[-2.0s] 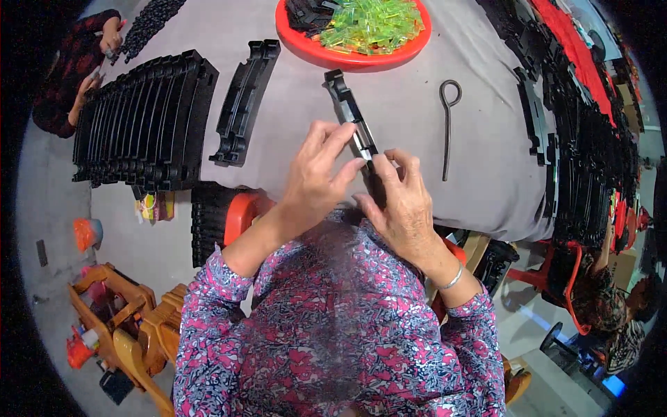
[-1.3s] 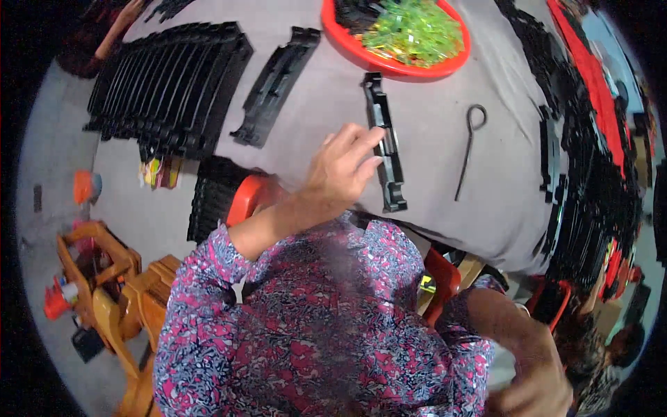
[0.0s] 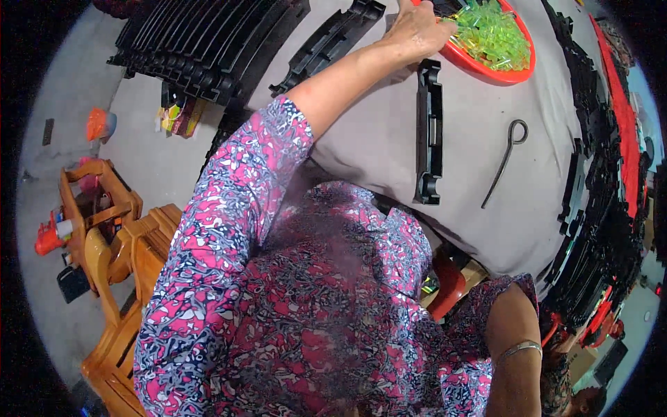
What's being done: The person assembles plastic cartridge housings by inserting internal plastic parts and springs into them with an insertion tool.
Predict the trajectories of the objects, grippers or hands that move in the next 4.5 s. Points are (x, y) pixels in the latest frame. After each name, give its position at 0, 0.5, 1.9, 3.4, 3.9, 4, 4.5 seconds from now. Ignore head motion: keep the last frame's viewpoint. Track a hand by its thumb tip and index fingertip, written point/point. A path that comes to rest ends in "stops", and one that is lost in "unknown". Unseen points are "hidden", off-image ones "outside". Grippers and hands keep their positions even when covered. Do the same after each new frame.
long black plastic cartridge housing: (429, 131) (429, 131) (434, 181) stops
small translucent green plastic insert: hidden hidden (518, 46) (442, 179) stops
left hand: (455, 24)/(435, 15) (440, 58)/(445, 39) (419, 184)/(438, 170) (428, 185)/(437, 166) (439, 183)/(442, 170) (439, 184)/(440, 171) (436, 174)/(438, 166)

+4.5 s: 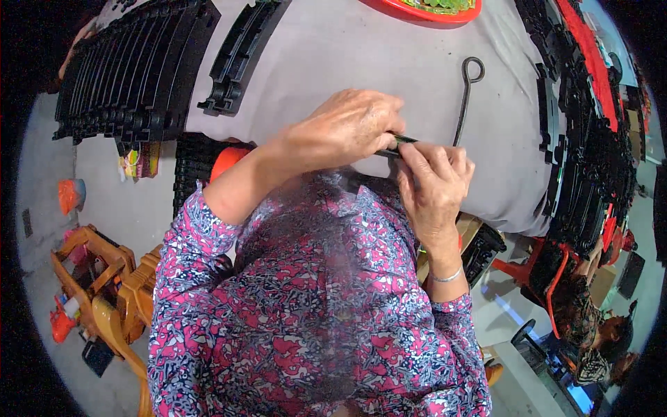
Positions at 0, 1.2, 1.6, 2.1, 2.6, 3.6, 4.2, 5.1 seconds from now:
small black plastic clip: hidden hidden hidden hidden hidden (398, 54) (388, 89) (389, 126)
left hand: (394, 137)/(394, 128) (356, 147)/(373, 124) (354, 147)/(373, 124) (366, 148)/(375, 118) (338, 72)/(334, 101) (372, 71)/(371, 50) (368, 97)/(375, 83) (376, 130)/(376, 116)
right hand: (402, 167)/(404, 150) (409, 164)/(412, 154) (403, 164)/(409, 152) (394, 167)/(402, 150) outside (397, 49)/(394, 57) (397, 88)/(393, 78) (404, 122)/(405, 124)

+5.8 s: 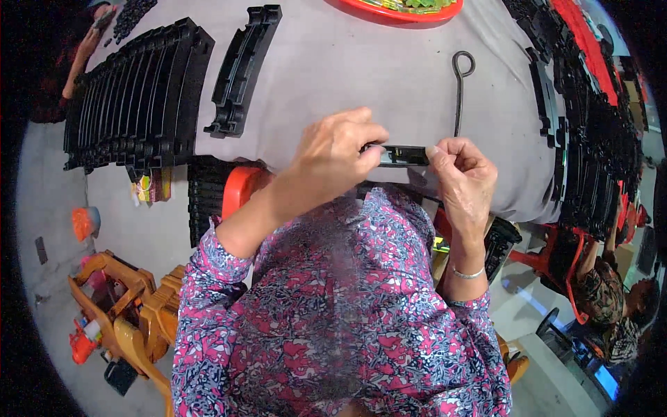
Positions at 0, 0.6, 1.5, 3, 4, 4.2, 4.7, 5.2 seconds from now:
long black plastic cartridge housing: (394, 156) (401, 158) (411, 158) (419, 155) (402, 155) stops
metal rod tool with ring handle: (460, 98) (460, 98) (460, 98) (460, 98) (460, 92) (460, 90) (502, 87) (491, 126)
left hand: (375, 148)/(378, 136) (386, 149)/(386, 138) (392, 167)/(403, 156) (396, 166)/(412, 155) (387, 171)/(398, 156) (393, 169)/(406, 155) stops
right hand: (431, 149)/(434, 156) (430, 151)/(434, 163) (438, 153)/(442, 161) (452, 164)/(463, 149) (460, 98)/(468, 104) (454, 87)/(465, 98) (505, 105)/(496, 90) (560, 116)/(503, 131)

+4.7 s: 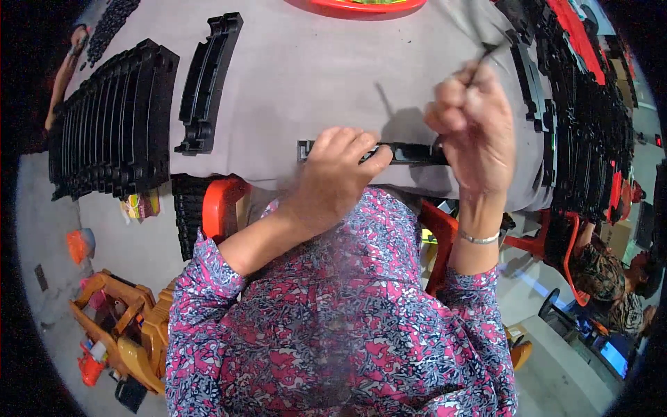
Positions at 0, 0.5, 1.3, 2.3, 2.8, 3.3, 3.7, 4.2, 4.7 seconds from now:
metal rod tool with ring handle: (474, 75) (465, 119) (451, 134) (468, 141) (466, 142) (463, 137) (498, 134) (445, 150) (409, 180)
left hand: (366, 168)/(384, 154) (367, 170)/(386, 152) (368, 169)/(385, 153) (369, 171)/(385, 156) (369, 170)/(386, 156) (364, 164)/(390, 151) (368, 162)/(384, 149) (333, 140)/(351, 120) (374, 126)/(390, 91)
right hand: (482, 93)/(471, 78) (545, 101)/(483, 121) (505, 109)/(455, 141) (520, 125)/(475, 150) (514, 127)/(468, 149) (512, 118)/(468, 140) (536, 100)/(501, 136) (433, 134)/(429, 134) (400, 162)/(376, 176)

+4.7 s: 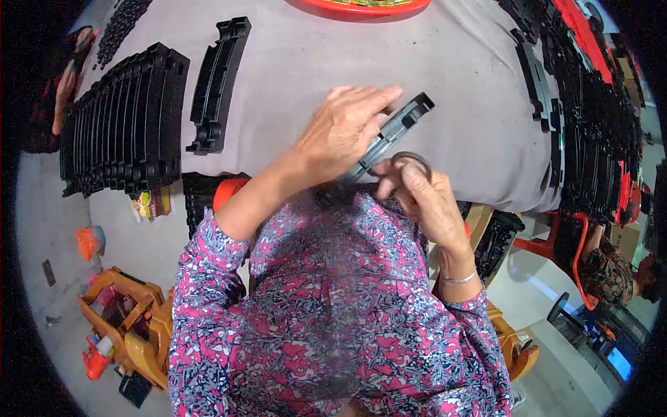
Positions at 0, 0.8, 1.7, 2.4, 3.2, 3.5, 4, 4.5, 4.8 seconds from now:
long black plastic cartridge housing: (379, 146) (380, 151) (373, 154) stops
metal rod tool with ring handle: (415, 179) (461, 129) (452, 136) (447, 130) (444, 128) (443, 128) (443, 128) (460, 119) (477, 105)
left hand: (381, 127)/(396, 93) (363, 172)/(373, 143) (367, 174)/(374, 159) (368, 171)/(372, 159) (363, 171)/(372, 158) (363, 171)/(372, 157) (362, 171)/(369, 157) (360, 165)/(372, 153) (355, 166)/(364, 142)
right hand: (406, 162)/(384, 176) (524, 106)/(487, 129) (510, 105)/(473, 132) (495, 92)/(463, 127) (489, 89)/(465, 123) unknown

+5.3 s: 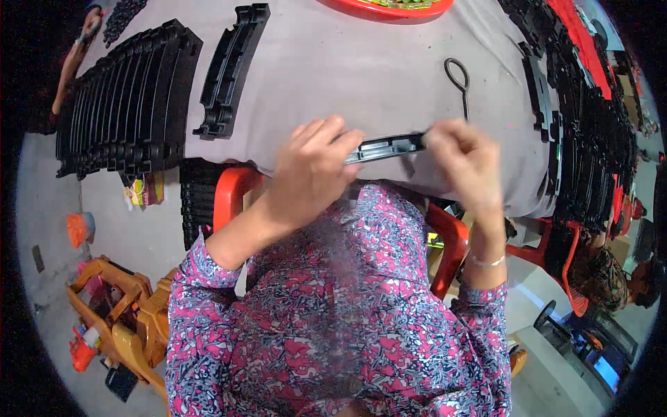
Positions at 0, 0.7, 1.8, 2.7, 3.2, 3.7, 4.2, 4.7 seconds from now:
long black plastic cartridge housing: (365, 151) (382, 149) (376, 144) (381, 138) (414, 86) (343, 31) (290, 58) (272, 61)
left hand: (354, 163)/(357, 139) (365, 160)/(370, 139) (339, 159)/(338, 138) (349, 155)/(349, 125) (351, 128)/(323, 90) (386, 199)/(355, 193) (378, 229)/(366, 218) (376, 230)/(373, 216)
right hand: (432, 137)/(436, 131) (404, 169)/(407, 153) (344, 164)/(350, 159) (426, 147)/(432, 110) (467, 124)/(479, 106) (369, 61)/(383, 56) (295, 110)/(313, 66) (293, 136)/(288, 54)

